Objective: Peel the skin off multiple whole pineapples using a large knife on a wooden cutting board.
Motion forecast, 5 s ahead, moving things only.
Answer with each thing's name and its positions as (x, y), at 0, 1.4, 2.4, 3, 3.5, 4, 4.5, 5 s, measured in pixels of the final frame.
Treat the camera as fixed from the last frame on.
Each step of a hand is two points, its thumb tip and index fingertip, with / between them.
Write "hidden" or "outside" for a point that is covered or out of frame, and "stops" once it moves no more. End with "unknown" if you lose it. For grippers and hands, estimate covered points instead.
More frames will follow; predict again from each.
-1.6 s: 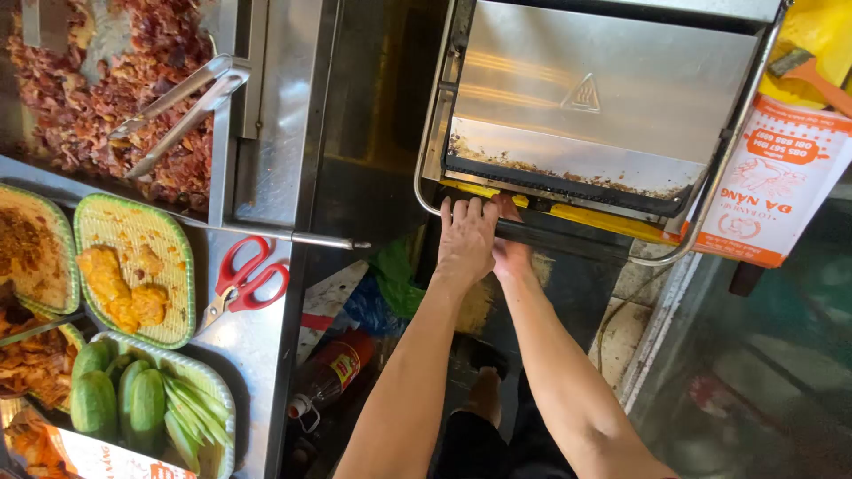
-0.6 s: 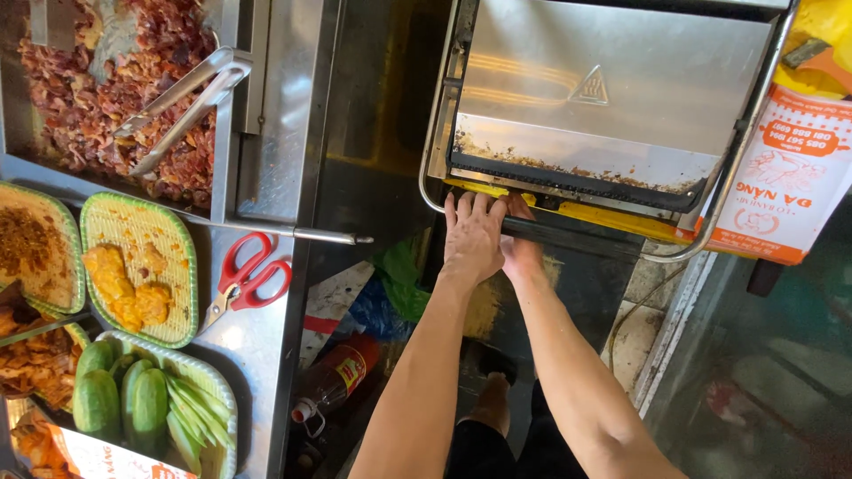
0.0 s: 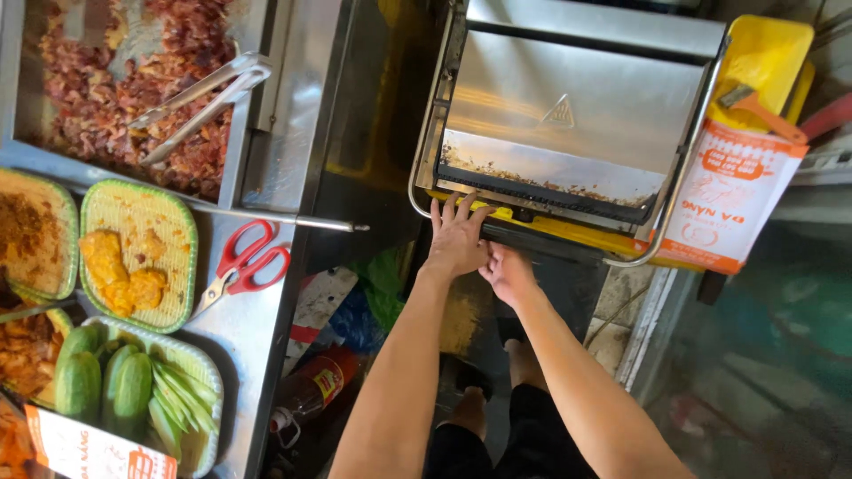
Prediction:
left hand: (483, 247)/(489, 208) outside outside outside outside outside outside outside
right hand: (495, 242)/(486, 238) outside outside outside outside outside outside outside

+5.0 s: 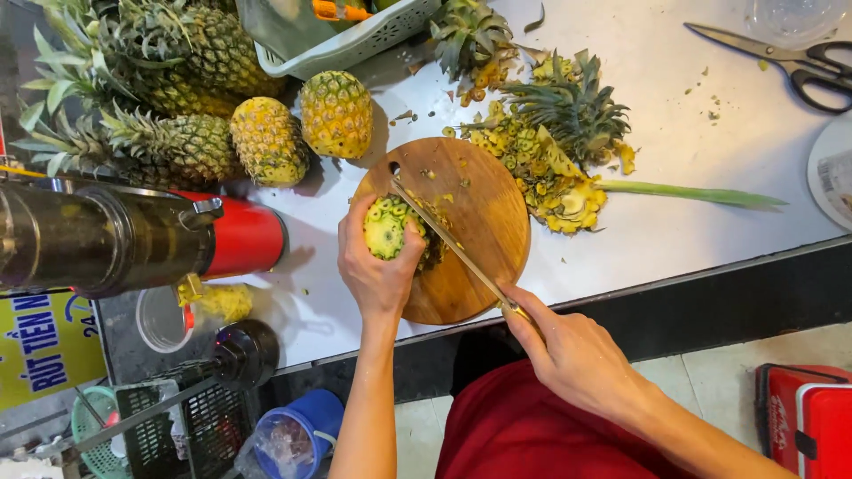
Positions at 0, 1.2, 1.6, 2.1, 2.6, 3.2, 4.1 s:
large knife with brass-colored handle: (455, 249) (501, 222) (444, 260) (459, 262) (443, 224) (452, 226) (443, 259)
left hand: (410, 222)/(374, 198) (401, 247)/(374, 198) (414, 223)/(374, 194) (408, 221)/(378, 194) (407, 220)/(377, 195) (403, 224)/(374, 197) (411, 228)/(372, 205)
right hand: (515, 321)/(502, 278) (528, 266)/(524, 240) (500, 337)/(490, 282) (512, 339)/(502, 291) (486, 285)/(479, 255) (483, 267)/(480, 247) (500, 332)/(490, 278)

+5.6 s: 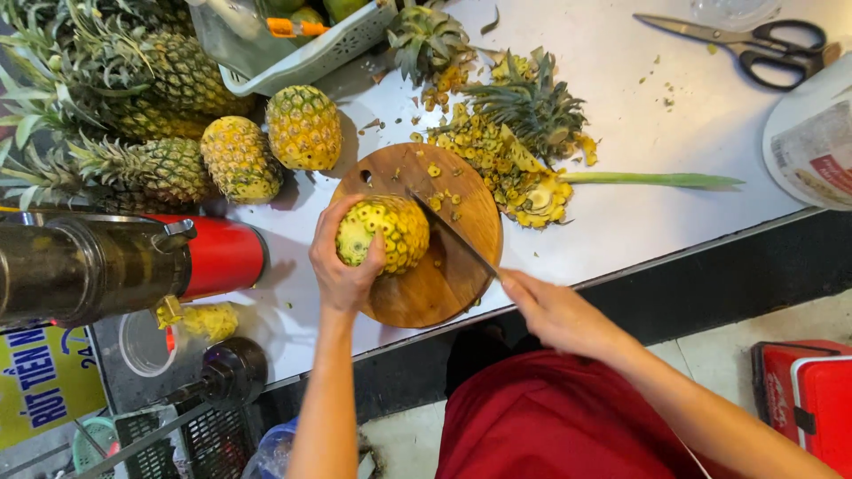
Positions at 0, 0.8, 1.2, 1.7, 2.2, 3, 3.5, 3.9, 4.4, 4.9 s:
large knife with brass-colored handle: (463, 243) (395, 227) (396, 206) (440, 223) (487, 221) (415, 240) (407, 211) (410, 205) (451, 229) (485, 195)
left hand: (371, 227)/(349, 194) (391, 221)/(353, 193) (390, 220)/(356, 198) (386, 221)/(356, 194) (386, 222)/(361, 185) (391, 223)/(356, 196) (388, 222)/(358, 198) (387, 221)/(358, 196) (386, 224)/(359, 195) (391, 241)/(371, 200)
right hand: (506, 282)/(499, 277) (460, 294)/(455, 249) (460, 272)/(456, 234) (488, 278)/(480, 247) (509, 260)/(504, 247) (479, 310)/(473, 262) (470, 277)/(463, 238) (469, 266)/(464, 232) (496, 281)/(488, 251) (514, 252)/(509, 234)

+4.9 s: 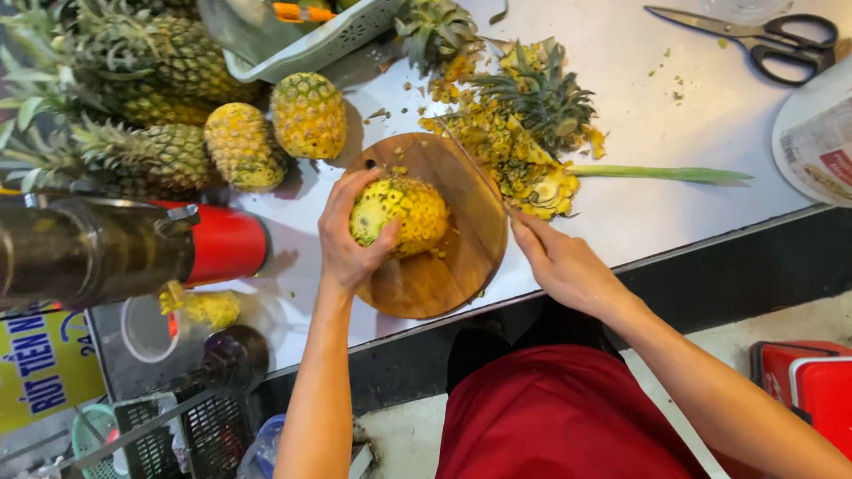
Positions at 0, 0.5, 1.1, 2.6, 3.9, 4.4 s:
large knife with brass-colored handle: (485, 178) (436, 231) (404, 185) (481, 201) (441, 210) (424, 185)
left hand: (389, 220)/(371, 178) (397, 199)/(363, 175) (393, 202)/(362, 177) (407, 212)/(379, 163) (395, 199)/(366, 172) (391, 199)/(364, 171)
right hand: (512, 235)/(507, 219) (497, 302)/(487, 250) (469, 252)/(461, 216) (516, 245)/(511, 220) (499, 271)/(491, 237) (480, 242)/(475, 214)

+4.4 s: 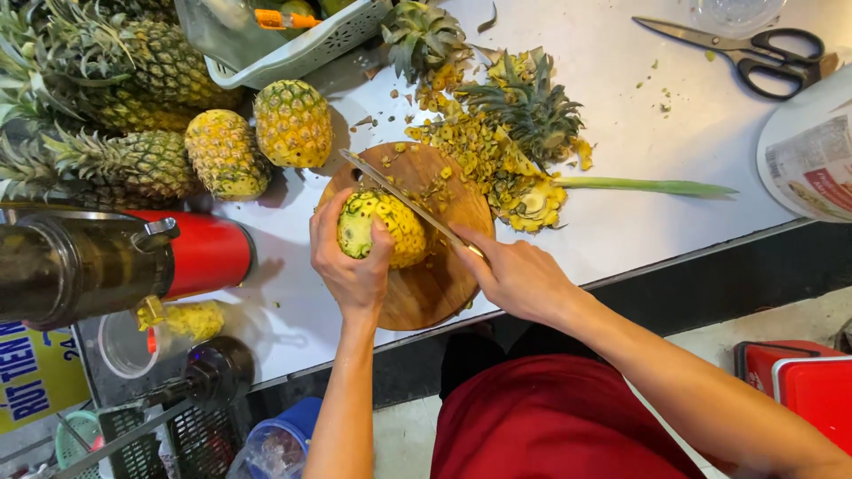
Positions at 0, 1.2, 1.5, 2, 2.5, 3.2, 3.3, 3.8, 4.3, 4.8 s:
large knife with brass-colored handle: (410, 204) (429, 258) (391, 220) (438, 242) (443, 235) (474, 205) (474, 219) (425, 260) (429, 252) (417, 228)
left hand: (377, 222)/(348, 194) (386, 224)/(350, 201) (381, 228)/(351, 203) (378, 224)/(348, 200) (378, 225)/(348, 200) (376, 234)/(358, 196) (384, 240)/(366, 195) (380, 221)/(345, 200) stops
right hand: (469, 260)/(463, 230) (494, 329)/(485, 274) (453, 282)/(448, 241) (494, 302)/(480, 262) (496, 295)/(484, 262) (505, 261)/(499, 248) (508, 262)/(501, 237) (489, 332)/(479, 279) (492, 322)/(479, 273) (471, 282)/(465, 249)

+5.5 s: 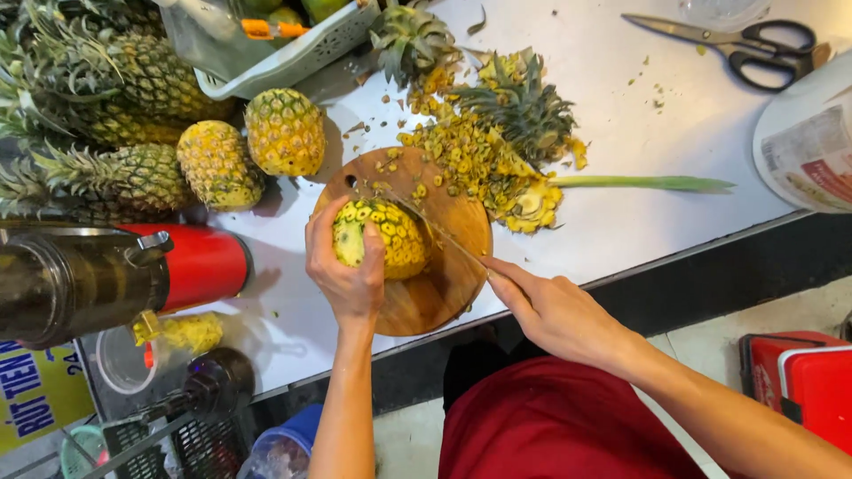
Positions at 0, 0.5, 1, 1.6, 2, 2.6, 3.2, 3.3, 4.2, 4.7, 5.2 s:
partly peeled pineapple: (379, 238) (379, 237) (385, 246) (380, 245) (380, 246) (378, 245) (378, 244) (378, 239) (378, 256) stops
large knife with brass-colored handle: (446, 236) (436, 232) (474, 191) (421, 267) (414, 252) (394, 226) (441, 252) (434, 240) (466, 207) (417, 274) (432, 268)
left hand: (369, 227)/(343, 201) (367, 226)/(342, 200) (372, 239)/(356, 202) (380, 227)/(340, 208) (376, 231)/(341, 210) (372, 229)/(338, 210) (371, 230)/(341, 207) (372, 230)/(342, 207) (375, 255)/(355, 211) (375, 238)/(340, 217) (373, 238)/(346, 217)
right hand: (495, 282)/(485, 257) (479, 276)/(466, 250) (509, 248)/(503, 228) (489, 337)/(474, 283) (475, 316)/(462, 267) (458, 287)/(450, 248) (486, 302)/(475, 269) (490, 304)/(479, 269) (506, 264)/(498, 239) (483, 345)/(467, 289) (486, 325)/(474, 277)

